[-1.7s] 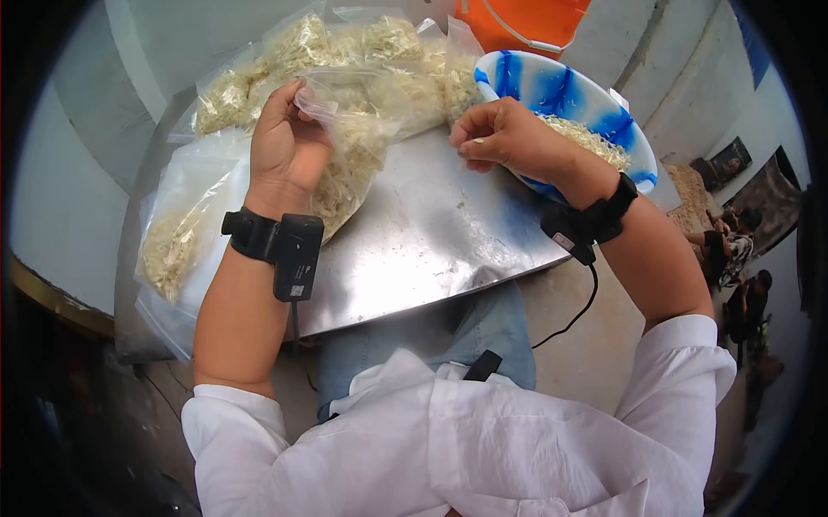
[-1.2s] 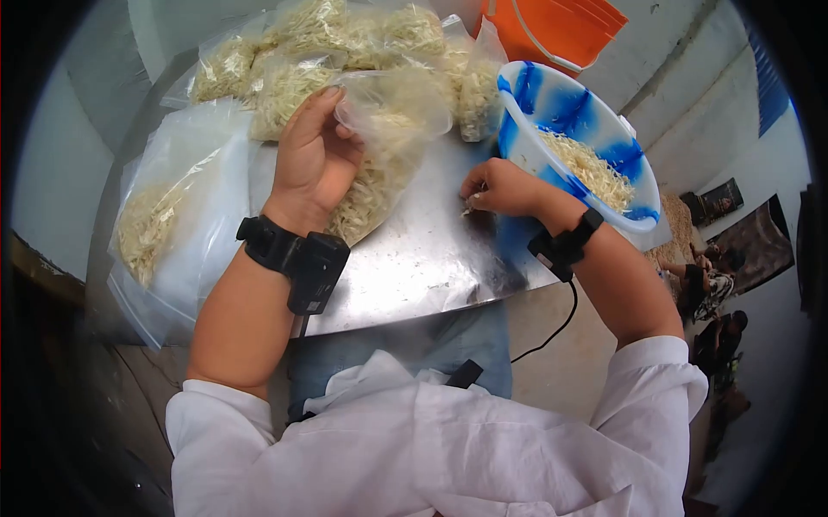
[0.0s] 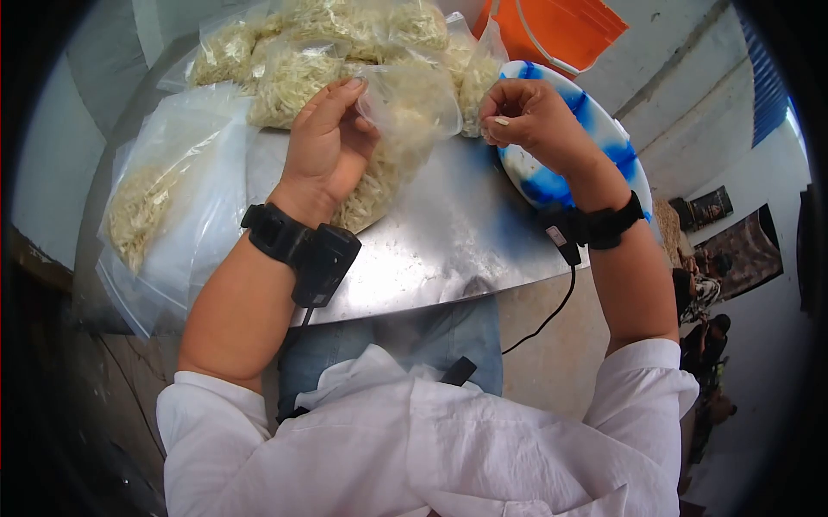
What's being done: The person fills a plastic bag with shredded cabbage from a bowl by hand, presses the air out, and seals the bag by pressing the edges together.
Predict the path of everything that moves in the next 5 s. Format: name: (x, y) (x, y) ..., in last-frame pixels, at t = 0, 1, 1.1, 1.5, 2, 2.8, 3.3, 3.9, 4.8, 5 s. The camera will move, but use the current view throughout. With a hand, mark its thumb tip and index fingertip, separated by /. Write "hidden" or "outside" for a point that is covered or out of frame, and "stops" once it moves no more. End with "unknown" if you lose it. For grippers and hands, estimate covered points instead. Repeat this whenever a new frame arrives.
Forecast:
clear zip bag of shredded cabbage: (392, 145) (386, 148) (389, 151) (388, 147) (389, 147) (363, 139) (363, 143) (365, 147) (368, 145) (369, 140)
pinch of cabbage shreds: (498, 121) (393, 103) hidden hidden hidden hidden hidden hidden hidden hidden
pinch of cabbage shreds: hidden hidden hidden hidden hidden hidden (463, 152) (489, 197) (494, 137) (473, 61)
left hand: (352, 83)/(355, 83) (347, 78)/(349, 80) (346, 78)/(348, 78) (346, 77)/(345, 79) (344, 80)/(347, 79) (308, 64)/(306, 68) (309, 65)/(307, 72) (312, 72)/(318, 64) (315, 70)/(318, 68) (319, 67)/(316, 73)
right hand: (488, 129)/(486, 127) (408, 93)/(395, 90) (409, 91)/(388, 89) (438, 87)/(399, 69) (461, 97)/(428, 82) (431, 146)/(435, 146) (468, 156)/(466, 154) (490, 200)/(484, 199) (476, 145)/(474, 145) (443, 60)/(439, 56)

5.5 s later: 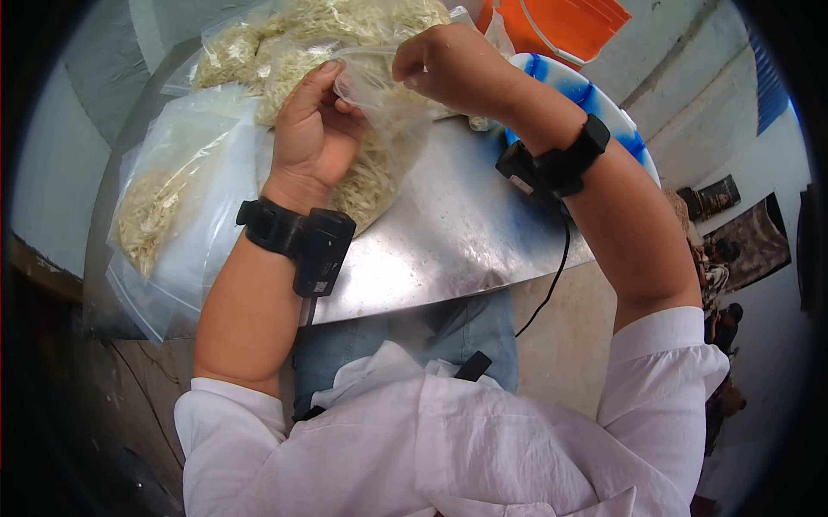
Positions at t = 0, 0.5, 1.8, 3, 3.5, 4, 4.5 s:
clear zip bag of shredded cabbage: (379, 142) (385, 153) (400, 151) (398, 144) (389, 144) (392, 139) (392, 137)
left hand: (330, 66)/(332, 65) (356, 66)/(363, 65) (389, 85)/(393, 83) (370, 77)/(373, 72) (355, 75)/(364, 68) stops
right hand: (406, 76)/(401, 74) (394, 82)/(389, 70) (414, 59)/(415, 34) (446, 47)/(419, 17) (415, 84)/(413, 79) (459, 11)/(422, 65) (471, 10)/(440, 53)

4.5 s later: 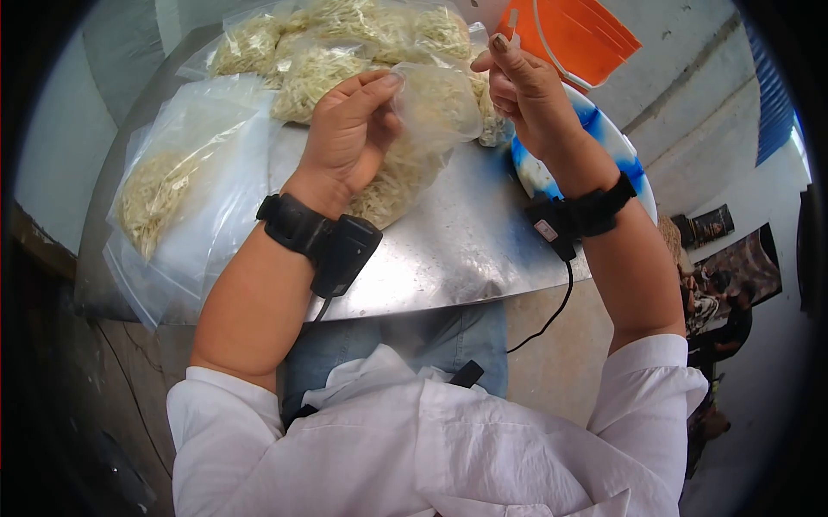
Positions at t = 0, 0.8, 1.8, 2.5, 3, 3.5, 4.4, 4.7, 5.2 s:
clear zip bag of shredded cabbage: (414, 145) (411, 147) (417, 148) (473, 168) (481, 176) (490, 178) (480, 175) (471, 170) (470, 171)
left hand: (385, 82)/(391, 74) (386, 82)/(393, 75) (392, 83)/(393, 76) (450, 71)/(440, 41) (430, 146)/(434, 133) (433, 131)/(424, 118) (421, 114)/(425, 100) (423, 116)/(429, 99) (426, 123)/(436, 103)
right hand: (503, 32)/(465, 69) (446, 60)/(442, 79) (456, 85)/(459, 77) (525, 104)/(519, 102) (554, 116)/(542, 117) (564, 115)/(554, 115) (554, 105)/(534, 92) (545, 107)/(530, 97) (548, 112)/(539, 107)

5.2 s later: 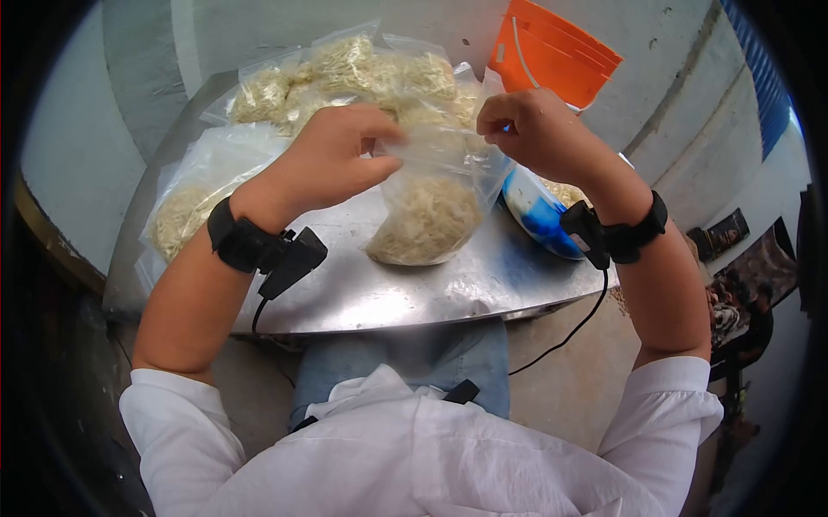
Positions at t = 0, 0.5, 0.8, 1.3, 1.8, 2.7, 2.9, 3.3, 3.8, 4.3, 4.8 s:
clear zip bag of shredded cabbage: (430, 198) (433, 199) (432, 199) (439, 204) (447, 206) (451, 210) (450, 209) (446, 209) (445, 213) stops
left hand: (388, 162)/(396, 145) (387, 161)/(400, 137) (382, 162)/(382, 150) (377, 147)/(380, 145) (380, 152)/(386, 149) (381, 154)/(385, 149) (378, 155)/(383, 144) (385, 165)/(387, 147) (384, 167)/(387, 154) (381, 174)/(384, 147) (381, 180)/(407, 153)
right hand: (496, 139)/(488, 136) (524, 180)/(510, 155) (522, 171)/(518, 163) (522, 164)/(522, 154) (521, 166)/(512, 165) (524, 174)/(518, 173) (524, 174)/(518, 174) (524, 175)/(518, 174) (527, 179)/(521, 176) stops

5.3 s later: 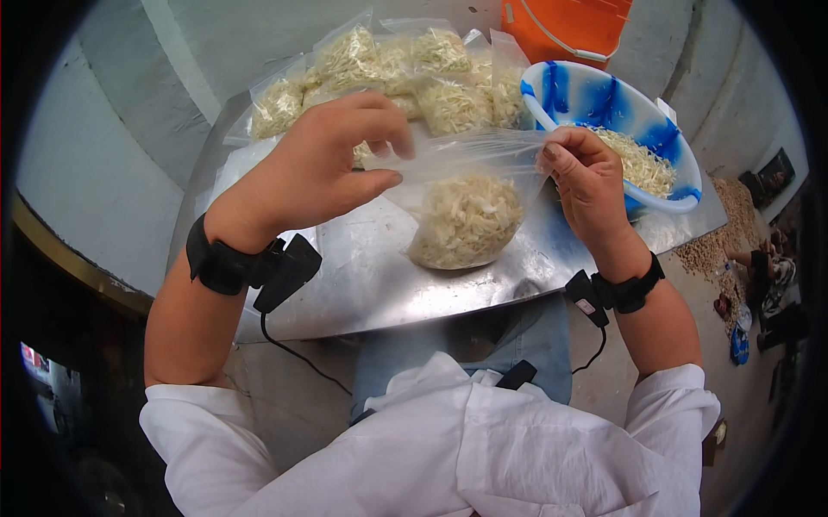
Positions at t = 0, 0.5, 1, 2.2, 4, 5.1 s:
clear zip bag of shredded cabbage: (466, 204) (468, 207) (469, 210) (467, 205) hidden (459, 183)
left hand: (388, 179)/(398, 157) (399, 161)/(400, 145) (381, 189)/(380, 180) (401, 148)/(386, 156) (369, 122)/(388, 133) (350, 139)/(356, 130)

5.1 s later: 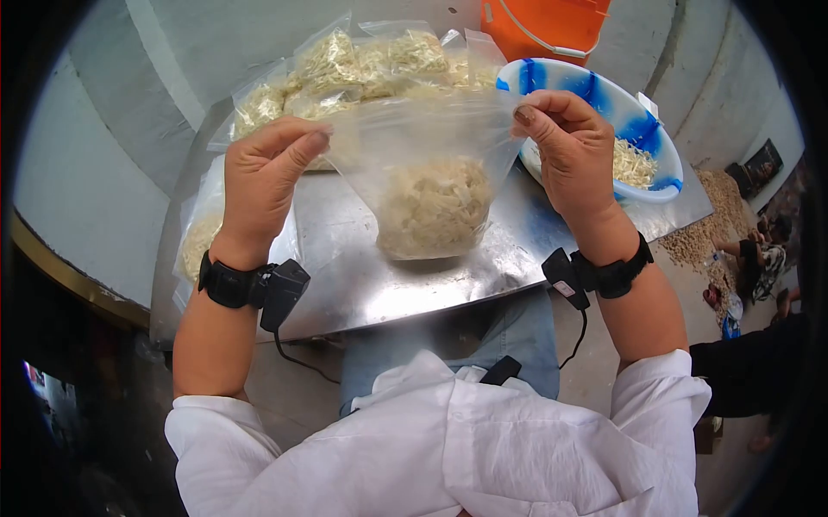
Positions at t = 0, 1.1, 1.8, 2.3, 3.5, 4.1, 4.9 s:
clear zip bag of shredded cabbage: (428, 178) (428, 205) (425, 210) (433, 219) stops
left hand: (322, 141)/(328, 131) (345, 166)/(346, 163) (355, 160)/(348, 137) (466, 168)/(449, 158) (456, 169)/(452, 155) (460, 169)/(453, 161) (448, 171)/(441, 163)
right hand: (522, 115)/(519, 111) (502, 146)/(495, 144) (499, 150)/(491, 147) (491, 160)/(491, 146) (496, 159)/(488, 154) (485, 167)/(477, 162) (493, 165)/(485, 164)

